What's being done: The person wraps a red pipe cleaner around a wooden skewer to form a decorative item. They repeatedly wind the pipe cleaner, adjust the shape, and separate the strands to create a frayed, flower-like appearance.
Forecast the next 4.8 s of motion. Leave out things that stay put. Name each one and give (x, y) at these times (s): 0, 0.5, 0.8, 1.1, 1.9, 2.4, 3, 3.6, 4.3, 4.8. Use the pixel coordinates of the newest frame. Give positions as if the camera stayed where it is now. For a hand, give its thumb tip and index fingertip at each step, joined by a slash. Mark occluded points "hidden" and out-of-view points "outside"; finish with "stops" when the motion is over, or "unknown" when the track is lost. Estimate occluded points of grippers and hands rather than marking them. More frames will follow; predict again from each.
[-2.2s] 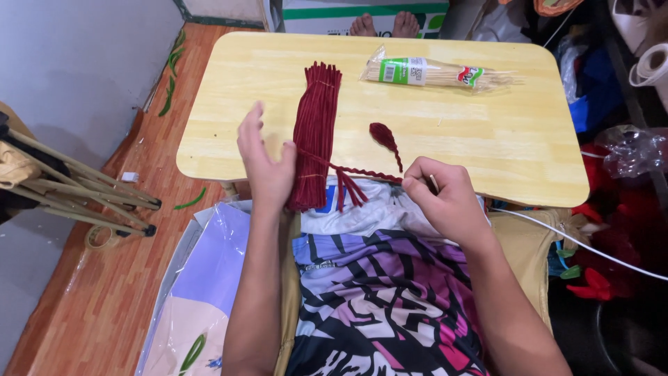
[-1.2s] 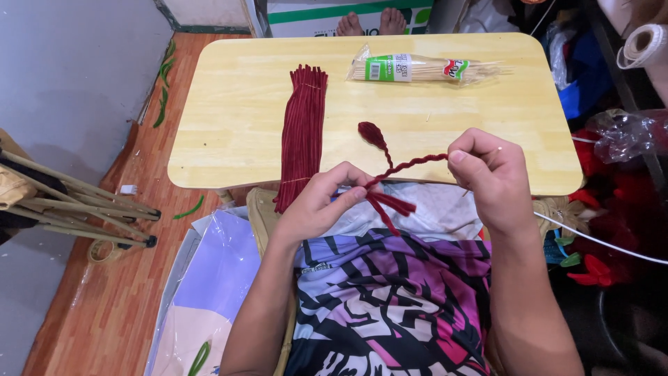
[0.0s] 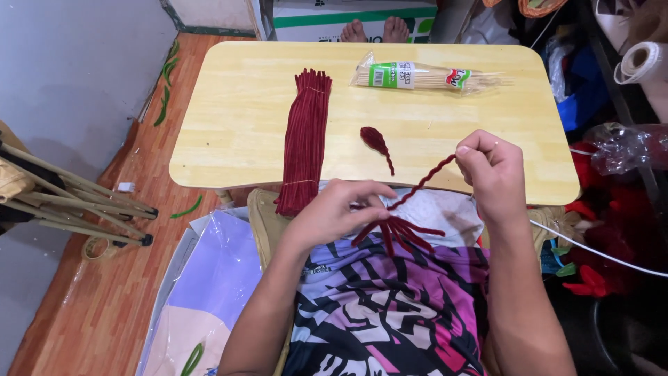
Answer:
red multi-strand twisted pipe cleaner piece: (388, 212) (384, 188) (341, 147) (368, 162) (360, 166) (368, 174) (375, 190) (377, 190) (378, 202) (385, 219)
short wooden skewer: (477, 163) (489, 163) (467, 173) (447, 182) (396, 206) (435, 190) (437, 181) (453, 178) (475, 166) (459, 182)
left hand: (385, 214)/(397, 193) (380, 194)/(383, 183) (339, 154)/(332, 143) (366, 165)/(364, 152) (362, 162)/(358, 166) (372, 172)/(369, 175) (382, 195)/(377, 193) (383, 193)/(377, 192) (387, 205)/(380, 203) (397, 224)/(388, 223)
right hand: (460, 149)/(457, 162) (453, 152)/(445, 162) (399, 172)/(391, 160) (414, 157)/(407, 160) (378, 191)/(393, 207) (401, 179)/(410, 202) (404, 174)/(404, 176) (415, 166)/(419, 166) (439, 158)/(428, 160) (418, 178)/(414, 185)

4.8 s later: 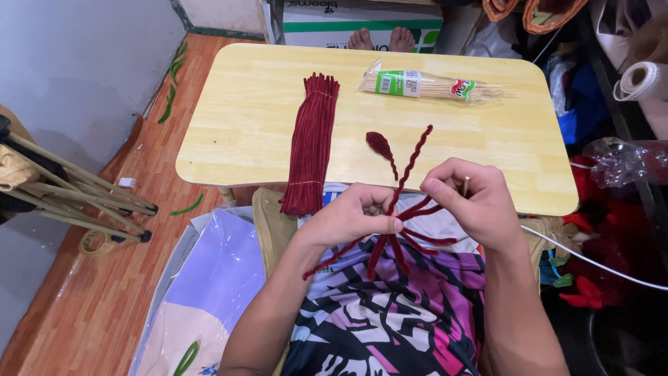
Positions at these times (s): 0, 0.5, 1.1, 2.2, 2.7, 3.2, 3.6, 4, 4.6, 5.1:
red multi-strand twisted pipe cleaner piece: (391, 219) (382, 209) (371, 219) (355, 155) (392, 170) (408, 166) (377, 186) (377, 186) (387, 175) (394, 185)
short wooden skewer: (466, 186) (454, 191) (451, 192) (387, 229) (424, 193) (446, 187) (414, 198) (409, 197) (427, 191) (453, 180)
left hand: (402, 225)/(394, 223) (394, 213)/(385, 215) (388, 224)/(375, 225) (361, 159)/(357, 155) (397, 169)/(392, 166) (408, 202)/(422, 159) (334, 157)/(387, 143) (364, 170)/(388, 149) (385, 188)/(412, 163) (392, 189)/(403, 177)
right hand: (426, 180)/(420, 188) (416, 198)/(416, 202) (414, 195)/(410, 187) (376, 220)/(367, 206) (389, 181)/(391, 164) (413, 165)/(408, 183) (377, 190)/(378, 205) (373, 195)/(378, 209) (389, 184)/(394, 201) (401, 178)/(404, 171)

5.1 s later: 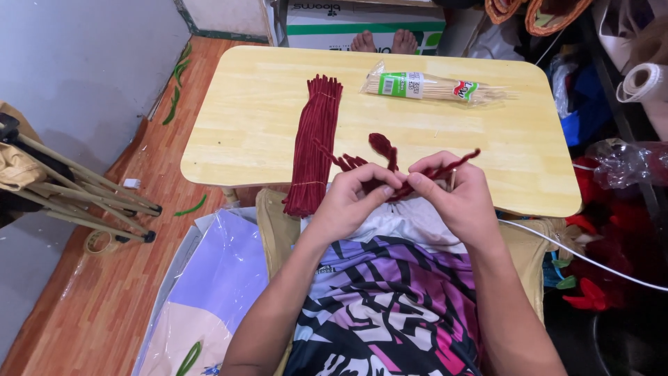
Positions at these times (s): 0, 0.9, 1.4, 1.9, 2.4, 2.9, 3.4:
red multi-strand twisted pipe cleaner piece: (395, 185) (381, 169) (391, 164) (376, 169) (386, 192) (388, 205) (378, 197)
short wooden skewer: (453, 180) (424, 187) (442, 188) (424, 209) (449, 183) hidden hidden
left hand: (393, 189)/(404, 178) (379, 168)/(404, 150) (395, 176)/(405, 149) (384, 169)/(384, 143) (405, 205)/(411, 191) (402, 247)/(421, 248) (377, 216)/(393, 196)
right hand: (402, 178)/(404, 171) (387, 180)/(389, 172) (401, 174)/(407, 168) (386, 186)/(390, 176) (404, 175)/(408, 164) (383, 204)/(384, 190) (394, 195)/(392, 189)

